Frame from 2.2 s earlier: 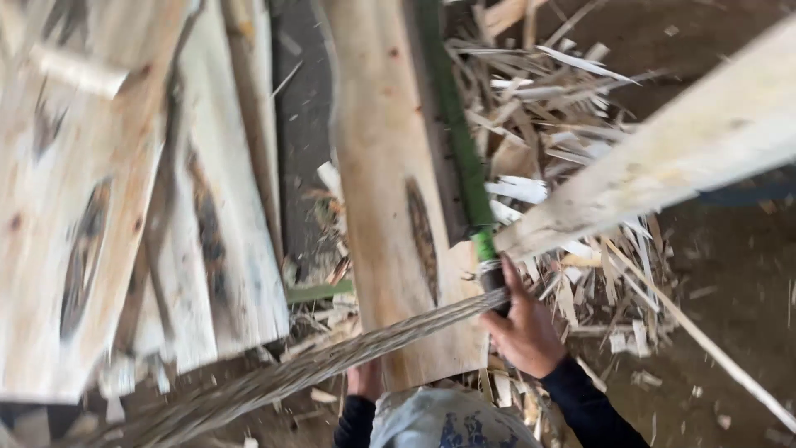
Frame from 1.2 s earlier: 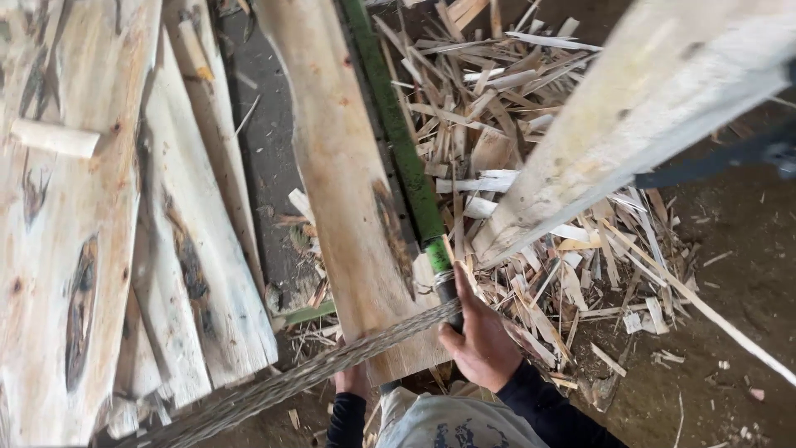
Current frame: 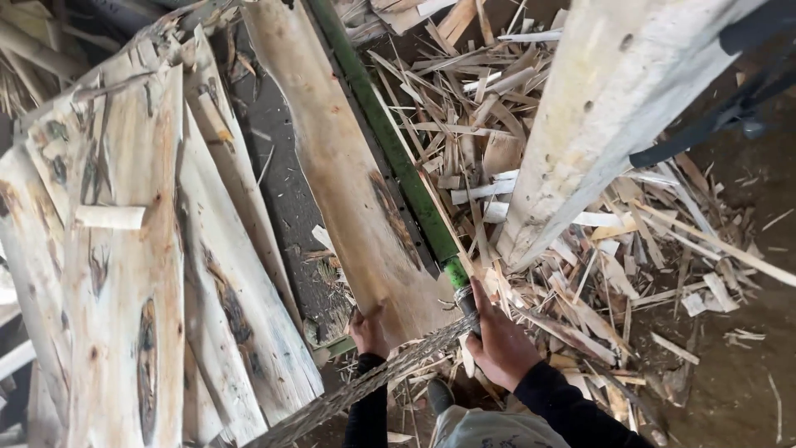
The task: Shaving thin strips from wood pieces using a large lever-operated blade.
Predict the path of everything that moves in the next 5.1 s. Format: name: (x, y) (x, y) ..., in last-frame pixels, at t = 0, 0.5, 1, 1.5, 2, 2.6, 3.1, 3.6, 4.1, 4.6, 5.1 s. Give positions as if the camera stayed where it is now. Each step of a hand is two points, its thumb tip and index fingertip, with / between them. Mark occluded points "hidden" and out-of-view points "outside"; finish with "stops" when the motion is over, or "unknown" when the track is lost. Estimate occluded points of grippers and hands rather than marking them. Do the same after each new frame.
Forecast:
green lever blade with handle: (392, 143) (397, 146) (407, 152) (401, 149) (400, 148) (399, 152) (392, 144) (391, 148) (389, 155) (396, 159) (394, 173)
long pale veneer piece: (345, 168) (336, 157) (363, 166) (375, 188) (374, 190) (373, 188) (346, 182) (348, 181) (362, 186) (373, 173) (369, 183)
left hand: (382, 305)/(380, 299) (384, 289)/(381, 287) (393, 285)/(391, 284) (421, 345)/(412, 331) (420, 352)/(411, 337) (428, 325)/(420, 311) (412, 321)/(405, 310) (418, 326)/(410, 314) (422, 316)/(413, 306) (422, 287)/(412, 281) (421, 283)/(409, 280)
right hand: (472, 339)/(483, 276) (475, 338)/(483, 273) (492, 331)/(498, 276) (494, 323)/(487, 298) (486, 329)/(488, 263) (480, 332)/(482, 266) (460, 341)/(468, 272) (463, 342)/(476, 275) (475, 334)/(481, 274) (486, 327)/(491, 267) (476, 329)/(481, 280)

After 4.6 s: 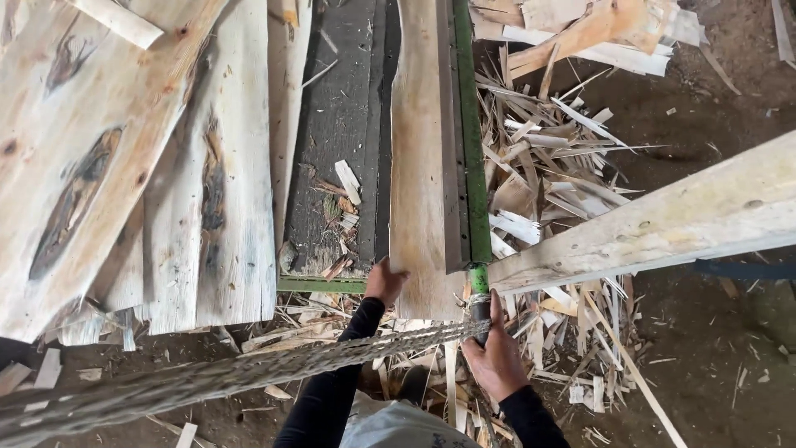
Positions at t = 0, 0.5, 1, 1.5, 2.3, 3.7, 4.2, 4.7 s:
green lever blade with handle: (470, 143) (447, 155) (469, 134) (475, 132) (482, 129) (475, 133) stops
long pale veneer piece: (419, 143) (407, 150) (400, 142) (402, 116) (415, 172) (428, 182) (427, 186) (427, 151)
left hand: (407, 272)/(399, 262) (404, 268)/(393, 259) (402, 290)/(371, 260) (402, 274)/(396, 243) (390, 345)/(400, 330) (418, 343)/(408, 314) (429, 342)/(412, 312) (419, 293)/(413, 265)
right hand: (469, 338)/(501, 287) (443, 334)/(470, 293) (469, 335)/(493, 287) (472, 335)/(497, 292) (482, 334)/(509, 285) (478, 337)/(500, 280) (475, 336)/(499, 291) (472, 339)/(502, 290)

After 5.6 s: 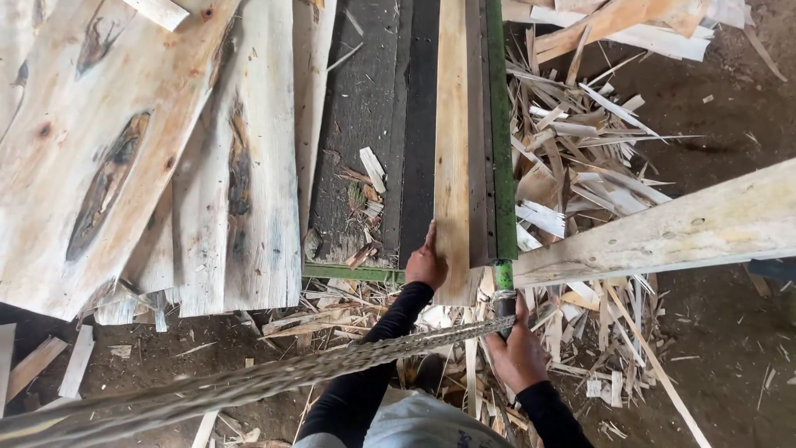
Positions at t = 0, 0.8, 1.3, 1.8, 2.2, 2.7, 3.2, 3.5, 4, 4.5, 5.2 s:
green lever blade with handle: (498, 137) (489, 135) (476, 150) (492, 128) stops
long pale veneer piece: (451, 137) (436, 131) (409, 125) (402, 132) (403, 131) (409, 127) stops
veneer strip with dark knot and red spots: hidden hidden (508, 167) (458, 171) (452, 170) (463, 164) (458, 154) (446, 144) (443, 139) (442, 143) (451, 136)
left hand: (441, 256)/(426, 218) (420, 264)/(410, 223) (412, 288)/(385, 249) (425, 235)/(409, 206) (410, 237)/(413, 200) (427, 228)/(416, 198) (418, 234)/(417, 198) (416, 228)/(416, 193) (408, 229)/(413, 194) (410, 232)/(412, 195) (414, 233)/(411, 195)
right hand: (493, 334)/(525, 291) (488, 332)/(516, 291) (491, 355)/(503, 312) (440, 316)/(451, 300) (454, 291)/(446, 301) (456, 250)/(488, 235) (451, 247)/(475, 232) (469, 266)/(470, 272) (448, 230)/(449, 240) (450, 237)/(452, 237) (449, 240)/(463, 249)

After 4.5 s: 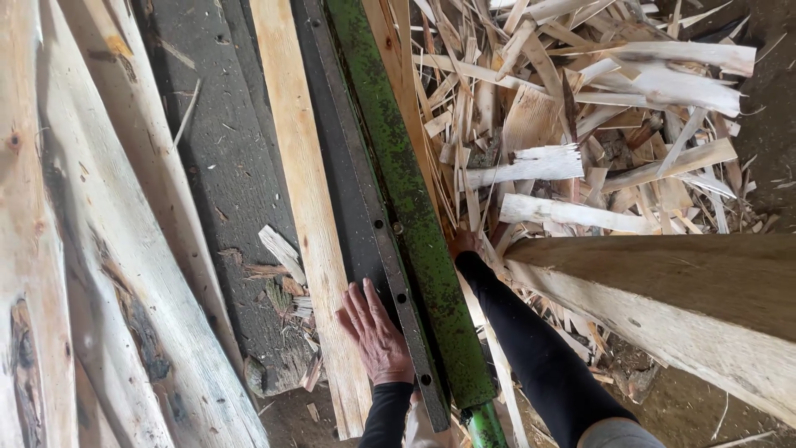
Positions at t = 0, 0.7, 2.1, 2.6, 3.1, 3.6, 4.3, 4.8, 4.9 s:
long pale veneer piece: (308, 199) (308, 199) (183, 391) (182, 362) outside outside outside hidden hidden
veneer strip with dark knot and red spots: (404, 112) (410, 101) (171, 221) (138, 264) stops
thin wavy-edged veneer strip: hidden hidden (97, 152) (104, 243) stops
left hand: (382, 320)/(363, 279) (386, 321)/(361, 282) outside/(376, 434) (358, 407)/(330, 379) (378, 438)/(384, 430) outside/(399, 438) (406, 329)/(406, 309) (286, 433)/(275, 409) (229, 447)/(203, 438)
right hand: (453, 235)/(456, 231) (451, 247)/(471, 251) outside/(217, 392) outside/(532, 412) (410, 427)/(422, 378) outside/(409, 421) outside/(427, 429) outside outside

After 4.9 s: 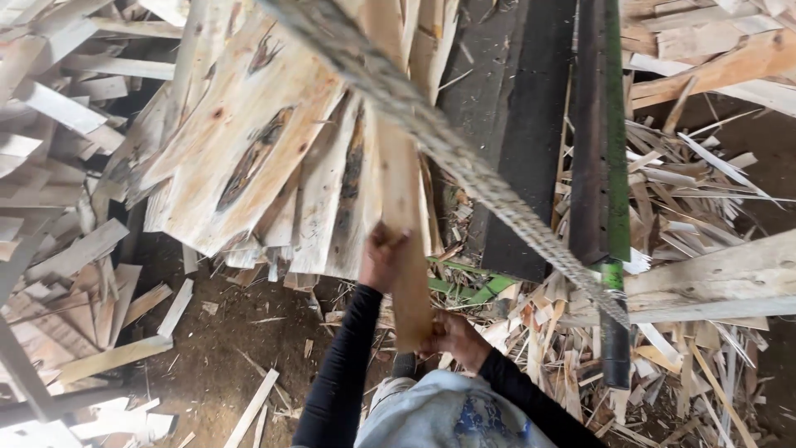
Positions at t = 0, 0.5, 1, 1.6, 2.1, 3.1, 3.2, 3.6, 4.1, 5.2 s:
long pale veneer piece: (396, 149) (296, 99) (319, 101) stops
veneer strip with dark knot and red spots: (421, 125) (421, 125) (421, 125) (421, 125) (426, 134) (424, 123) (438, 120) (448, 126) (439, 139) (452, 145)
thin wavy-edged veneer strip: (399, 109) (399, 109) (399, 109) (401, 74) (391, 109) stops
veneer strip with grey streak and orange knots: hidden hidden hidden hidden (397, 26) (419, 144) (417, 138) (420, 135) (427, 128) (427, 128)
left hand: (405, 241)/(399, 223) (386, 221)/(370, 199) (424, 218)/(397, 195) (407, 238)/(418, 219) (429, 304)/(442, 277) (425, 205)/(426, 187) (445, 220)/(454, 200) (451, 216)/(451, 194) (445, 202)/(434, 189) (451, 194)/(448, 194)
right hand: (425, 344)/(419, 322) (412, 312)/(413, 304) (427, 326)/(430, 320) (458, 293)/(459, 287) (454, 239)/(440, 242) (491, 261)/(475, 267) (492, 262)/(473, 266) (483, 262)/(484, 262) (460, 248)/(470, 237) (473, 256)/(486, 251)

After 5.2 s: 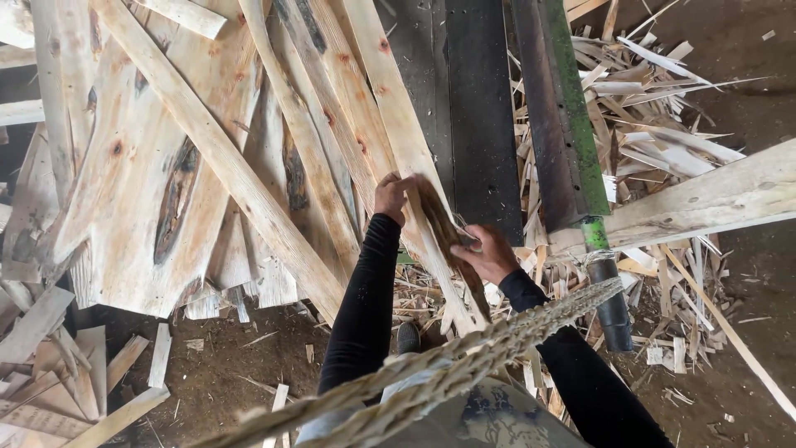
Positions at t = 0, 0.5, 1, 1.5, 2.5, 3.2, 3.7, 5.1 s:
veneer strip with dark knot and red spots: (398, 118) (376, 112) (252, 135) (280, 182) (330, 205) (309, 196) (343, 188) (422, 137)
left hand: (414, 177)/(410, 176) (400, 143)/(411, 141) (285, 139)/(280, 123) (355, 178)/(358, 169) (393, 206)/(395, 200) (406, 198)/(409, 194) (440, 182)/(444, 183) (441, 217)/(436, 207)
right hand: (457, 244)/(469, 234) (487, 265)/(492, 246) (542, 273)/(549, 271) (661, 278)/(627, 252) (478, 296)/(473, 301) (620, 256)/(593, 247) (591, 315)/(590, 273) (571, 299)/(579, 282)

